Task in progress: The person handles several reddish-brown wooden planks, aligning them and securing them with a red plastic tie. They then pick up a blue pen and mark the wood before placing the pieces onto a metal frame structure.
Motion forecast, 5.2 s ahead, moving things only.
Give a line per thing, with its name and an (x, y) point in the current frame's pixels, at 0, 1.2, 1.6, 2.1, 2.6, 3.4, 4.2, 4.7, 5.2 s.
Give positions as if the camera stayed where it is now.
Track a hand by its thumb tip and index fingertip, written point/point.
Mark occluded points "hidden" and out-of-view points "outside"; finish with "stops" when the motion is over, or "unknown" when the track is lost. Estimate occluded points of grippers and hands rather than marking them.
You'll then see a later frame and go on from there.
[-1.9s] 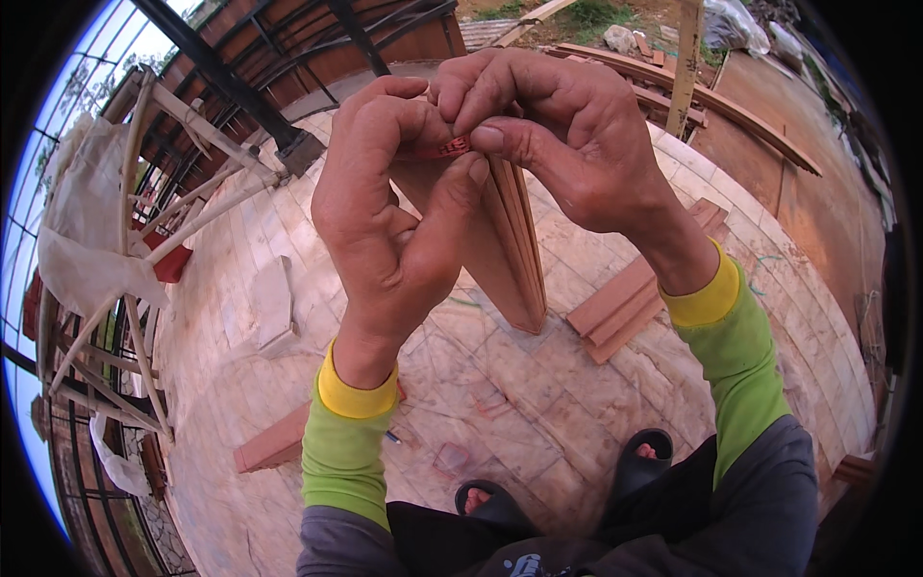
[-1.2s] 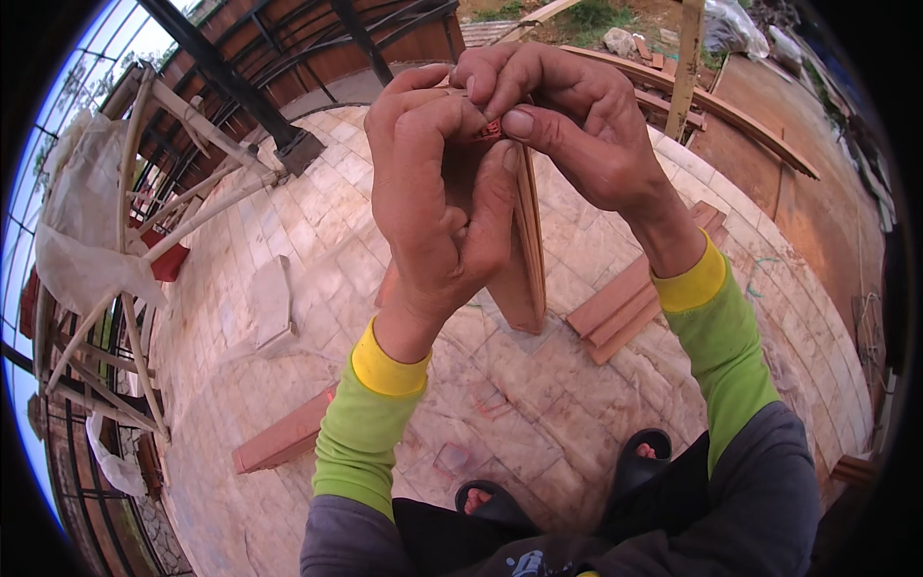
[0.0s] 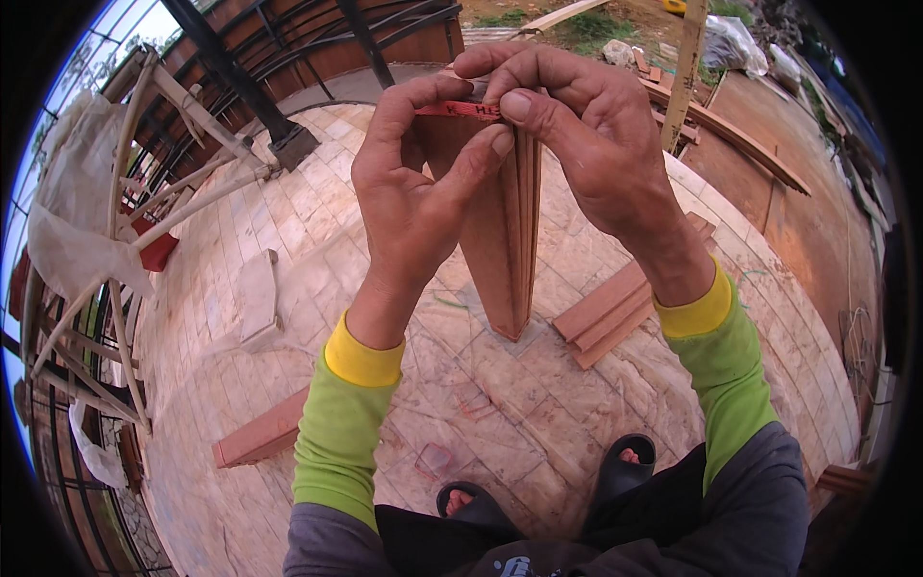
bundle of reddish-brown wooden planks: (498, 224) (511, 226) (520, 221) (512, 212) (515, 214) (495, 196) (475, 201) stops
red plastic tie: (469, 110) (475, 117) (485, 108) (491, 103) (486, 115) (487, 108) (456, 123) stops
left hand: (504, 138)/(457, 83) (499, 128)/(464, 106) (501, 127)/(464, 93) (516, 124)/(478, 91) (508, 126)/(479, 100) (458, 130)/(401, 113) (404, 124)/(388, 73) (372, 124)/(398, 81) (382, 122)/(395, 83)
right hand: (507, 95)/(488, 105) (503, 111)/(487, 112) (512, 99)/(497, 107) (522, 97)/(504, 96) (524, 110)/(496, 103) (518, 50)/(442, 60) (486, 80)/(437, 65) (498, 73)/(442, 63) (519, 70)/(449, 66)

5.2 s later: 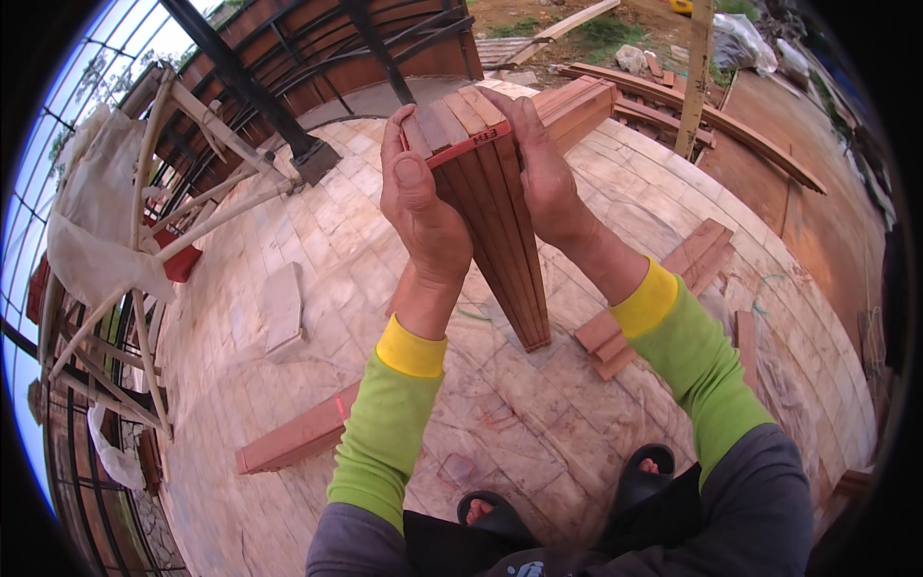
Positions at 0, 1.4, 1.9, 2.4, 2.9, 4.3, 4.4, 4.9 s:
bundle of reddish-brown wooden planks: (493, 224) (500, 230) (501, 235) (511, 246) (494, 234) (490, 223) (488, 218) (497, 225)
red plastic tie: (470, 143) (468, 148) (459, 151) (500, 143) (467, 145) (438, 155) (438, 156) (445, 157)
left hand: (402, 149)/(412, 107) (408, 134)/(423, 98) (388, 143)/(421, 96) (449, 138)/(426, 87) (464, 150)/(430, 92) (418, 169)/(423, 109) (415, 172)/(419, 117) (365, 163)/(427, 96)
right hand: (531, 93)/(464, 89) (486, 118)/(462, 96) (500, 105)/(462, 95) (511, 146)/(503, 102) (485, 187)/(470, 143) (500, 129)/(481, 101) (502, 126)/(479, 98) (512, 118)/(488, 103)

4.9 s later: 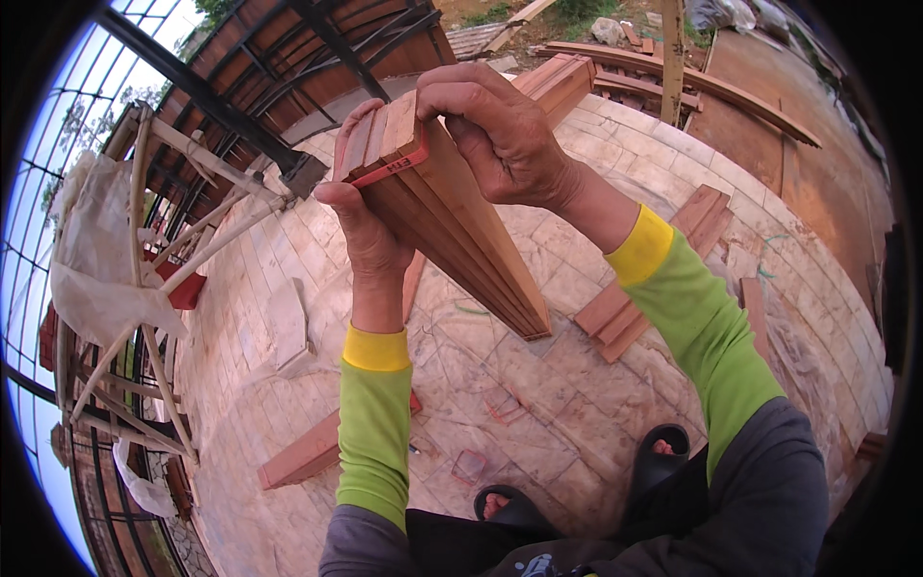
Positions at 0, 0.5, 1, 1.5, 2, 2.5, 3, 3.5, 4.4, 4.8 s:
bundle of reddish-brown wooden planks: (454, 228) (449, 227) (449, 222) (467, 240) (461, 246) (459, 233) (453, 222) (445, 219) (475, 237) (473, 224)
red plastic tie: (392, 167) (419, 160) (426, 156) (444, 148) (434, 157) stops
left hand: (307, 191)/(373, 106) (344, 144)/(379, 101) (350, 140)/(382, 109) (388, 171)/(348, 130) (427, 185)/(359, 150) (433, 187)/(360, 162) (407, 189)/(353, 171) (377, 196)/(361, 172) (396, 173)/(368, 110) (411, 173)/(378, 115)
right hand: (458, 114)/(424, 105) (484, 122)/(450, 108) (479, 118)/(450, 101) (498, 104)/(470, 84) (493, 113)/(462, 89) (497, 107)/(462, 88) (506, 100)/(464, 88) (494, 114)/(462, 94) (450, 142)/(428, 87) (441, 160)/(435, 92)

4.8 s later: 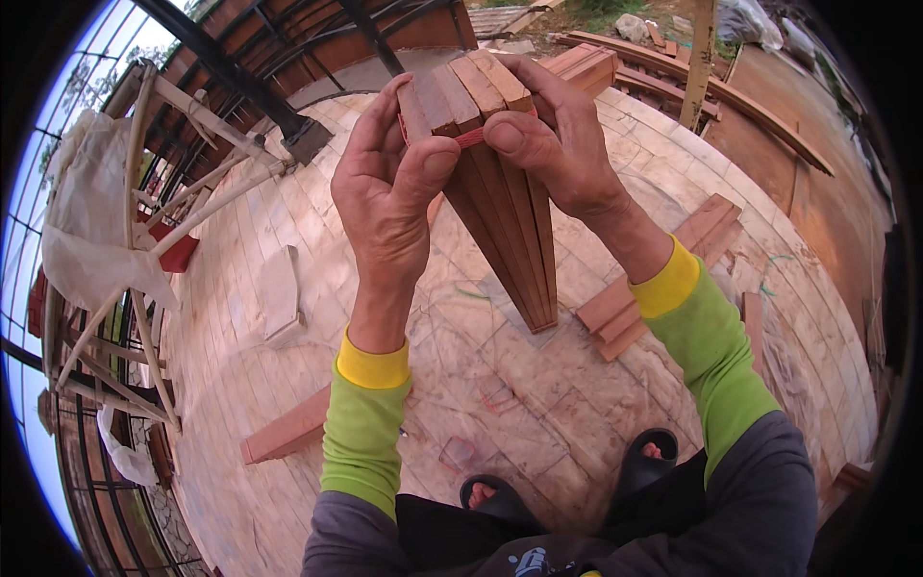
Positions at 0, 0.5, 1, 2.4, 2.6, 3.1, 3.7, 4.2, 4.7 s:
bundle of reddish-brown wooden planks: (505, 209) (508, 231) (492, 221) (517, 229) (517, 230) (476, 243) (408, 236) (503, 265) (377, 337)
red plastic tie: (470, 138) (476, 148) (437, 132) (490, 140) (491, 138) (383, 145) (275, 164) (222, 202) (171, 248)
left hand: (447, 144)/(407, 78) (461, 145)/(421, 79) (412, 141)/(385, 87) (459, 146)/(448, 87) (462, 137)/(466, 91) (496, 228)/(458, 173) (476, 276)/(456, 231) (535, 304)/(506, 250) (361, 356)/(368, 304)
right hand: (483, 134)/(473, 62) (502, 135)/(480, 70) (467, 64)/(452, 89) (499, 144)/(489, 67) (496, 149)/(489, 65) (425, 171)/(419, 96) (451, 276)/(453, 215) (515, 296)/(501, 227) (415, 284)/(406, 246)

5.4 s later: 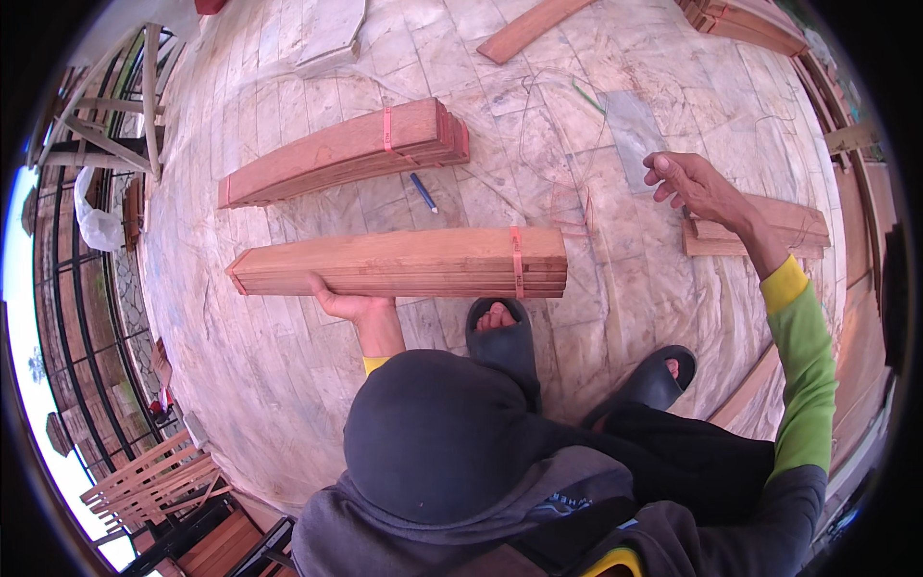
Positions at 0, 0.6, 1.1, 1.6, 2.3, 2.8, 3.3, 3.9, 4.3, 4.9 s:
bundle of reddish-brown wooden planks: (392, 263) (366, 241) (343, 260) (356, 226) (348, 265) (378, 209) (374, 197) stops
red plastic tie: (235, 274) (247, 279) (243, 272) (250, 257) (253, 272) (261, 235) (257, 223) hidden hidden hidden
blue pen: (424, 192) (424, 192) (424, 192) (423, 202) (422, 216) (577, 213) (696, 243) (732, 308) (753, 328) (742, 325)
left hand: (306, 275)/(320, 249) (297, 252)/(309, 242) (274, 271)/(286, 255) (295, 238)/(303, 237) (284, 272)/(295, 259) (330, 214)/(334, 212) (321, 221)/(319, 224) (475, 37)/(462, 17) (703, 187)/(707, 166) (610, 190)/(614, 171)
right hand: (657, 155)/(651, 177) (592, 244)/(591, 234) (465, 238)/(448, 224) (467, 227)/(464, 215) (451, 228)/(447, 218) (616, 218)/(608, 207) (715, 261)/(715, 248) (721, 323)/(725, 318) (745, 334)/(743, 330) (730, 333)/(729, 331)

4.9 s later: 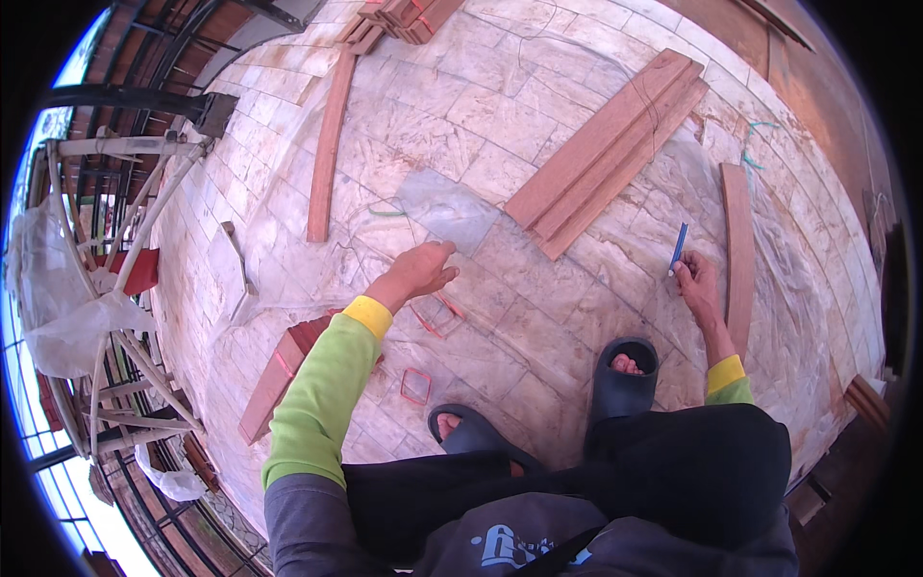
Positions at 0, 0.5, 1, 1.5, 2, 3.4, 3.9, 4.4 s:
blue pen: (678, 247) (653, 254) (652, 255) (649, 252) (648, 252) (653, 262) stops
small stack of loose wooden planks: (611, 151) (611, 151) (611, 151) (610, 146) (612, 150) (584, 187) (553, 248) (515, 289)
left hand: (453, 272)/(448, 251) (442, 278)/(434, 263) (488, 243)/(475, 219) (549, 229)/(518, 194) (569, 244)/(539, 196) (499, 309)/(507, 274) (409, 400)/(420, 367) (400, 436)/(431, 402)
right hand: (676, 262)/(675, 261) (666, 270)/(668, 265) (663, 264)/(665, 262) (659, 265)/(662, 261) (660, 263)/(663, 260) (618, 167)/(625, 147) (688, 170)/(683, 176) (649, 200)/(648, 210)

